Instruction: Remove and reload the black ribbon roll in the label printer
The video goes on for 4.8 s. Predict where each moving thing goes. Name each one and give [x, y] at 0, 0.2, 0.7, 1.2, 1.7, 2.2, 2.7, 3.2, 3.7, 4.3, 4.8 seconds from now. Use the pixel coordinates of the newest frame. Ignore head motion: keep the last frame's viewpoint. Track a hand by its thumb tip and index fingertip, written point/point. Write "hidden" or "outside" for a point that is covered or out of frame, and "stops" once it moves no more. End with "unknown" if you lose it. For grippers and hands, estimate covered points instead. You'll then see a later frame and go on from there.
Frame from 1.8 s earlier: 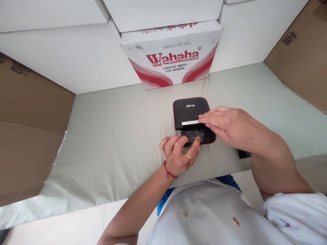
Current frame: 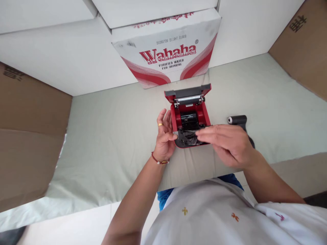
black ribbon roll: [190, 120] [189, 120] [189, 119] [221, 135] [231, 143] stops
black ribbon roll: [238, 121] [238, 121] [238, 121] [238, 121] [239, 125] [199, 124] [188, 114] [192, 135] stops
left hand: [178, 134]/[166, 111] [170, 126]/[167, 114] [168, 120]/[166, 117] [168, 121]/[166, 117] [169, 122]/[166, 118] [168, 124]/[166, 124] [195, 153]/[201, 147] [198, 151]/[206, 143] [198, 151]/[206, 145] [190, 177]/[204, 175] [190, 184]/[200, 170]
right hand: [211, 139]/[195, 141] [193, 116]/[191, 117] [197, 121]/[192, 117] [225, 126]/[220, 122] [237, 125]/[228, 121] [198, 121]/[189, 116] [191, 114]/[184, 110] [193, 88]/[182, 73] [210, 130]/[199, 128] [216, 138]/[200, 137] [185, 201]/[182, 195]

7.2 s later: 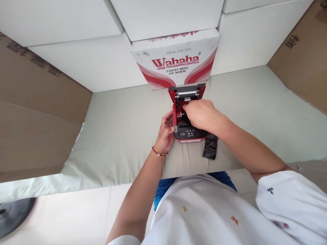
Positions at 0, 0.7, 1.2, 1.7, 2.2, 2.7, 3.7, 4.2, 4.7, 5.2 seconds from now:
black ribbon roll: [211, 143] [211, 143] [221, 126] [188, 113] [190, 131] stops
black ribbon roll: [186, 116] [233, 126] [231, 123] stops
left hand: [174, 127]/[173, 113] [174, 127]/[172, 112] [174, 127]/[172, 113] [175, 127]/[173, 113] [173, 125]/[172, 115] [187, 130]/[174, 116] [188, 133]/[171, 116] [189, 133]/[171, 116] [175, 127]/[167, 114] [177, 129]/[163, 108]
right hand: [189, 114]/[185, 113] [226, 121]/[223, 118] [221, 131]/[213, 123] [191, 112]/[187, 109] [197, 138]/[186, 137] [201, 145]/[189, 142] [206, 124]/[197, 120] [205, 126]/[193, 122] [209, 136]/[194, 135] [205, 130]/[190, 133]

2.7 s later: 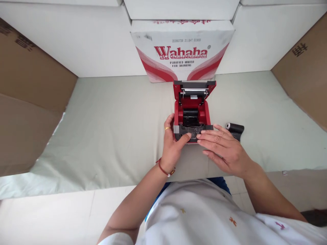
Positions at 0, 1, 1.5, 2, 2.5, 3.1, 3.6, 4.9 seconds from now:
black ribbon roll: [191, 116] [191, 116] [191, 116] [191, 116] [191, 116] [191, 116] [192, 115] [219, 146]
black ribbon roll: [235, 129] [235, 129] [235, 129] [235, 129] [235, 129] [235, 129] [235, 129] [259, 150]
left hand: [190, 132]/[175, 114] [191, 136]/[172, 115] [192, 135]/[172, 114] [176, 128]/[167, 111] [177, 130]/[163, 105] [180, 128]/[168, 109] [175, 122]/[159, 134] [177, 124]/[159, 131]
right hand: [204, 150]/[192, 146] [212, 128]/[202, 122] [211, 129]/[199, 124] [214, 141]/[199, 139] [211, 134]/[195, 136] [202, 110]/[191, 111] [197, 118]/[193, 114] [259, 152]/[250, 144]

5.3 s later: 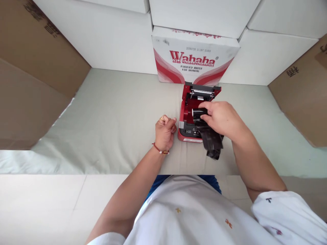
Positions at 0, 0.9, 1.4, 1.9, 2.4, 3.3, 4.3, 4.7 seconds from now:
black ribbon roll: [200, 114] [196, 127] [196, 127] [196, 127] [196, 127] [196, 127] [195, 114] [207, 110]
left hand: [179, 116]/[165, 126] [196, 144]/[205, 135] [192, 144]/[205, 136] [193, 143]/[205, 136] [182, 122]/[173, 103] [182, 124]/[180, 99] [180, 116]/[180, 103] [181, 112]/[181, 107]
right hand: [203, 115]/[198, 109] [212, 85]/[205, 85] [215, 120]/[204, 109] [213, 128]/[208, 131] [207, 137]/[197, 130] [210, 143]/[206, 130] [196, 117]/[195, 115] [208, 114]/[205, 110]

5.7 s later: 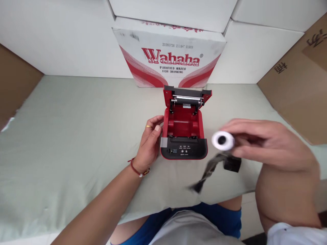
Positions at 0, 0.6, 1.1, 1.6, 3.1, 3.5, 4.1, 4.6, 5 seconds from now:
black ribbon roll: [230, 142] [182, 122] [184, 146] [184, 146] [184, 146] [184, 146] [182, 126] [183, 124] [228, 139]
left hand: [157, 124]/[163, 117] [162, 142]/[162, 123] [180, 160]/[192, 156] [178, 161]/[188, 157] [166, 140]/[153, 105] [169, 139]/[153, 103] [168, 139]/[159, 103] [168, 139]/[161, 105] [167, 138]/[162, 106]
right hand: [221, 142]/[217, 129] [186, 122]/[180, 119] [200, 89]/[191, 82] [200, 141]/[190, 134] [195, 157]/[187, 154] [192, 158]/[186, 158] [185, 121]/[186, 125] [187, 127]/[184, 124] [222, 139]/[221, 136]

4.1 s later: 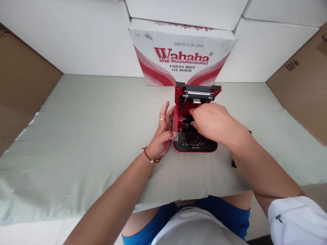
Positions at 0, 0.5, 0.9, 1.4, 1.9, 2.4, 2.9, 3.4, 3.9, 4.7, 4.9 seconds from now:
black ribbon roll: [190, 123] [191, 121] [236, 138] [214, 163] stops
black ribbon roll: [235, 163] [235, 163] [235, 163] [240, 135] [268, 158] [193, 118] [190, 125] [192, 141] stops
left hand: [178, 135]/[168, 101] [177, 135]/[170, 102] [177, 134]/[171, 103] [177, 134]/[171, 104] [176, 133]/[172, 104] [178, 132]/[173, 104] [190, 150]/[198, 144] [193, 156]/[202, 142] [191, 152]/[201, 146] [192, 156]/[204, 152] [185, 150]/[193, 137]
right hand: [193, 119]/[194, 122] [196, 124]/[192, 121] [230, 136]/[228, 134] [242, 134]/[240, 127] [262, 161]/[251, 143] [200, 120]/[193, 112] [194, 115]/[188, 112] [209, 111]/[196, 98] [215, 124]/[199, 108] [210, 135]/[205, 141] [214, 132]/[200, 132]

